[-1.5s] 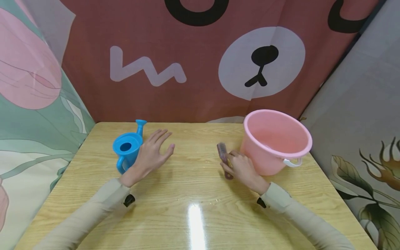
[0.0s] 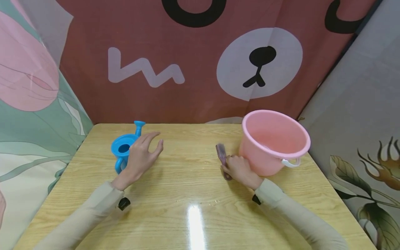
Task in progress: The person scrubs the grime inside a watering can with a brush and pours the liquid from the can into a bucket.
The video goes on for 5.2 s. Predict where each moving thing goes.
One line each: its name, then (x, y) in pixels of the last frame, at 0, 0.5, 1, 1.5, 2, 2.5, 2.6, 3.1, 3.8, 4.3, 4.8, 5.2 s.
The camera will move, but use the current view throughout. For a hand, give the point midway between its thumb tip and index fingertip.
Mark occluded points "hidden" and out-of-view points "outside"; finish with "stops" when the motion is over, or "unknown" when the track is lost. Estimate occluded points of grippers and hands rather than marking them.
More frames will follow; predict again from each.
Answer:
blue watering can: (125, 150) (125, 150) (125, 150) (125, 150) (125, 150) (125, 150) (125, 150) (133, 153) (132, 153) (132, 153) (134, 151) (135, 150)
left hand: (163, 138) (150, 133) (134, 132) (118, 139) (120, 149) (122, 158) (123, 159) (121, 158) (121, 159) (122, 159) (121, 157) (123, 155)

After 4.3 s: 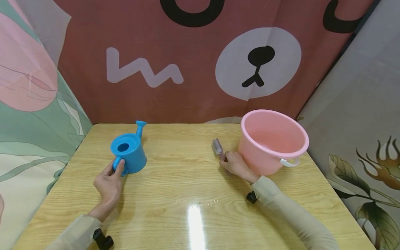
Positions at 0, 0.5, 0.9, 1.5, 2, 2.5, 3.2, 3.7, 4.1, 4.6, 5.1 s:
blue watering can: (130, 153) (132, 151) (133, 150) (141, 147) (151, 144) (156, 143) (162, 142) (165, 141) (171, 141) (178, 144) (180, 145)
mauve scrub brush: (221, 155) (221, 155) (219, 154) (216, 152) (216, 151) (216, 148) (216, 145) (214, 141) (213, 139) stops
left hand: (120, 159) (120, 157) (122, 155) (131, 150) (141, 146) (147, 145) (153, 143) (156, 142) (163, 143) (171, 145) (173, 146)
right hand: (225, 163) (225, 163) (223, 162) (220, 161) (221, 156) (222, 153) (222, 151) (221, 148) (220, 146) stops

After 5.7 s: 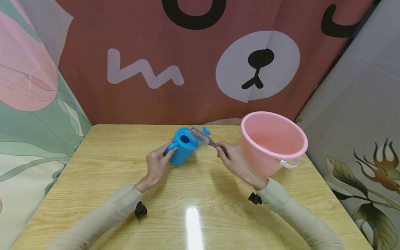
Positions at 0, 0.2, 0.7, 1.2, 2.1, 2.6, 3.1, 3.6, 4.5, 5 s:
mauve scrub brush: (209, 141) (209, 141) (209, 140) (204, 138) (202, 141) (201, 139) (203, 140) (202, 141) (199, 138) (197, 136)
right hand: (217, 147) (218, 147) (217, 145) (216, 143) (212, 142) (212, 139) (212, 139) (209, 139) (208, 133) (206, 129)

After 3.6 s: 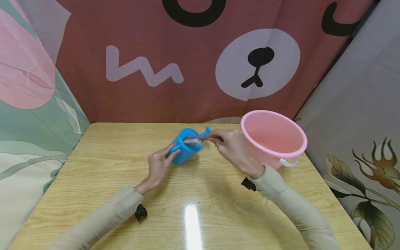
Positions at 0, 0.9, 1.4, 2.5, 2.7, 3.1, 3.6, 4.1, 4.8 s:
right hand: (209, 138) (208, 132) (206, 128) (202, 131) (203, 131) (201, 136) (199, 137) (201, 135) (203, 132)

